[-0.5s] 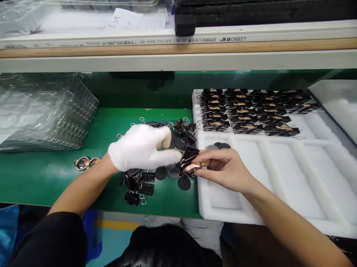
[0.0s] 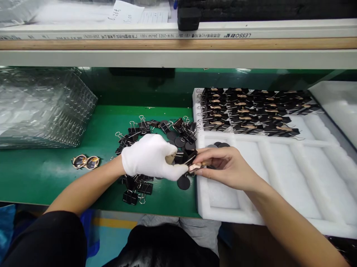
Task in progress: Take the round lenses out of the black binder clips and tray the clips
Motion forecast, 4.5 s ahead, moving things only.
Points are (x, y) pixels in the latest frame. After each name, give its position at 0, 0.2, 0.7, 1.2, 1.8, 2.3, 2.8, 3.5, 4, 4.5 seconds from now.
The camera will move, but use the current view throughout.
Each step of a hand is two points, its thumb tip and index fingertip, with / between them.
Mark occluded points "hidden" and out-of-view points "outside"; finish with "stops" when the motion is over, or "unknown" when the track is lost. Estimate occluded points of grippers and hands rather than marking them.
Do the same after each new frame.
rose-gold watch case: (195, 168) (208, 140) (204, 141) (218, 135) (190, 158) (196, 168) (199, 164) (208, 158) (202, 154) (206, 152)
black round disc: (210, 141) (211, 140) (205, 143) (200, 151) (193, 161) (197, 171) (201, 166) (209, 159) hidden hidden
black binder clip: (188, 157) (189, 145) (196, 148) (220, 147) hidden hidden (213, 163) (218, 158) (211, 157) (221, 152)
black binder clip: hidden hidden hidden (168, 127) (181, 138) (186, 157) (190, 153) (200, 161) (191, 155) (197, 155)
left hand: (196, 166)/(174, 162) (195, 155)/(175, 156) (203, 157)/(181, 162) (178, 128)/(185, 115) (192, 131)/(192, 133) (198, 172)/(178, 160) (195, 159)/(176, 159) (205, 166)/(185, 173) (205, 149)/(198, 159) (203, 165)/(203, 152)
right hand: (211, 171)/(209, 162) (224, 140)/(223, 138) (218, 144)/(217, 141) (236, 129)/(230, 131) (203, 162)/(202, 155) (204, 178)/(203, 170) (213, 170)/(211, 163) (218, 166)/(212, 158) (216, 160)/(213, 146) (237, 164)/(230, 151)

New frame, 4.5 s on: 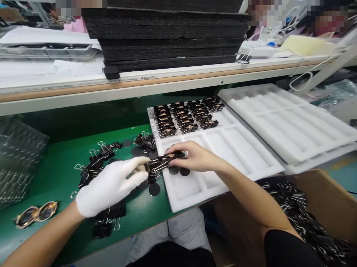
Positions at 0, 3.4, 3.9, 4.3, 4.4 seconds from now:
rose-gold watch case: (47, 211) (30, 232) (100, 186) (139, 170) (140, 171)
black round disc: hidden hidden (157, 165) (146, 167) (145, 169)
left hand: (160, 172)/(163, 162) (76, 213)/(69, 206) (131, 181)/(126, 167) (161, 167)/(158, 156) (161, 167)/(159, 157)

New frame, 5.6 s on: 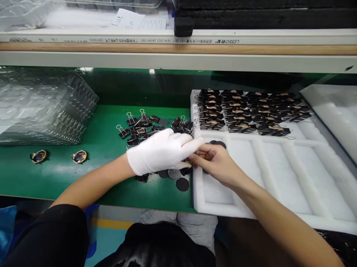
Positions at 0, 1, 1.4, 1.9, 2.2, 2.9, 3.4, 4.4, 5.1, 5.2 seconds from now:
rose-gold watch case: hidden (192, 151) (193, 152) (198, 153) (195, 154) (212, 143) (214, 149) (216, 140) (209, 156) (201, 161)
black round disc: hidden (196, 152) (195, 153) (200, 155) (197, 157) (215, 142) (215, 150) (219, 140) (210, 158) (202, 163)
black binder clip: hidden (162, 131) (164, 127) (193, 143) (188, 148) (196, 149) (201, 155) (208, 151) (211, 169) (204, 174)
black binder clip: hidden hidden hidden hidden hidden hidden hidden (153, 117) (189, 136) (192, 143)
left hand: (203, 156)/(205, 140) (170, 127)/(169, 130) (178, 122)/(178, 126) (199, 146)/(178, 151) (202, 162)/(178, 156) (195, 157)/(177, 156) (200, 162)/(182, 167) (171, 119)/(167, 115) (197, 128)/(183, 143) (200, 134)/(188, 149)
right hand: (200, 156)/(200, 156) (208, 149)/(203, 151) (209, 150)/(203, 152) (212, 156)/(207, 153) (210, 154)/(203, 155) (227, 140)/(220, 140) (223, 153)/(220, 150) (232, 139)/(226, 140) (230, 153)/(221, 151) (220, 163)/(214, 157)

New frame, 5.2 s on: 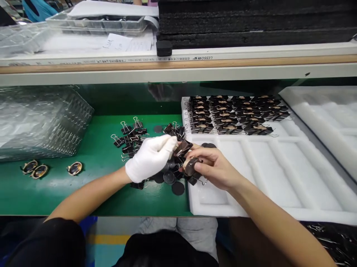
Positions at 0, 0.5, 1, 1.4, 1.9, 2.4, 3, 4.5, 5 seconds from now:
rose-gold watch case: (191, 165) (191, 166) (201, 159) (201, 160) (191, 153) (189, 152) (263, 125) hidden hidden
black round disc: (192, 167) (191, 170) (202, 160) (202, 162) hidden hidden hidden hidden hidden
black binder clip: (195, 177) (194, 177) (212, 157) (211, 159) (201, 156) (201, 153) (278, 126) hidden hidden
black binder clip: (182, 148) (182, 159) (191, 161) (192, 161) (184, 154) (182, 154) (253, 128) hidden hidden
rose-gold watch case: (75, 168) (75, 168) (75, 168) (75, 168) (75, 168) (75, 168) hidden hidden (49, 187)
left hand: (189, 140)/(179, 154) (195, 168)/(172, 166) (195, 165)/(176, 173) (197, 166)/(179, 173) (199, 153)/(189, 166) (198, 158)/(192, 166) (188, 169)/(196, 155) (154, 153)/(159, 140) (87, 166)/(86, 167)
right hand: (208, 165)/(203, 161) (202, 173)/(199, 168) (210, 161)/(207, 157) (209, 165)/(206, 160) (204, 171)/(203, 149) (204, 159)/(205, 153) (287, 139)/(282, 134) (249, 162)/(240, 153) unknown

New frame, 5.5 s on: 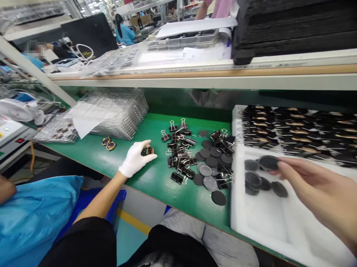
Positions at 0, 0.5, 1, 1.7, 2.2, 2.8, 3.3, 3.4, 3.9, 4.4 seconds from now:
rose-gold watch case: (148, 151) (226, 144) (231, 152) (240, 151) (234, 156) (240, 155) (232, 155) (232, 154) stops
black round disc: (269, 163) (233, 147) (232, 153) (242, 153) hidden hidden hidden hidden hidden hidden
black binder clip: hidden hidden hidden (204, 132) (238, 135) (239, 140) (231, 148) (230, 148) (226, 150) hidden
left hand: (167, 154)/(163, 142) (244, 158)/(249, 127) (254, 168)/(267, 133) (221, 130)/(210, 132) (259, 129)/(245, 140) (262, 125)/(237, 140) (266, 112)/(240, 141) (265, 113)/(243, 140) (257, 112)/(241, 139) unknown
right hand: (286, 163)/(281, 164) (254, 149)/(250, 146) (248, 153)/(246, 145) (255, 154)/(251, 151) (241, 165)/(243, 156) (242, 161)/(239, 154) (237, 160)/(242, 143) (237, 160)/(243, 143) (236, 156)/(243, 142) (239, 155)/(244, 142)

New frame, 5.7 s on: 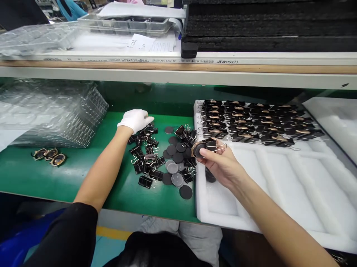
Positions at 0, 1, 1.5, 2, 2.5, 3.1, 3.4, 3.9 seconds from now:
rose-gold watch case: (197, 150) (203, 159) (220, 139) (220, 136) (215, 148) (310, 129) (298, 131) hidden
black round disc: (199, 151) (203, 163) (221, 140) (222, 141) hidden hidden hidden hidden
black binder clip: (210, 145) (216, 153) (234, 134) (236, 137) (227, 153) (323, 130) (310, 131) hidden
black binder clip: (150, 126) (203, 145) (210, 139) (210, 140) (206, 148) (300, 130) (289, 132) hidden
left hand: (167, 118)/(159, 122) (216, 153)/(190, 151) (219, 145)/(199, 155) (222, 137)/(211, 159) (224, 154)/(223, 148) (218, 157)/(218, 147) (219, 158)/(218, 150) (184, 135)/(186, 126)
right hand: (212, 150)/(218, 144) (215, 170)/(228, 155) (234, 139)/(243, 136) (233, 145)/(245, 138) (236, 160)/(228, 148) (345, 137)/(341, 136) (331, 141)/(324, 137) (260, 174)/(251, 162)

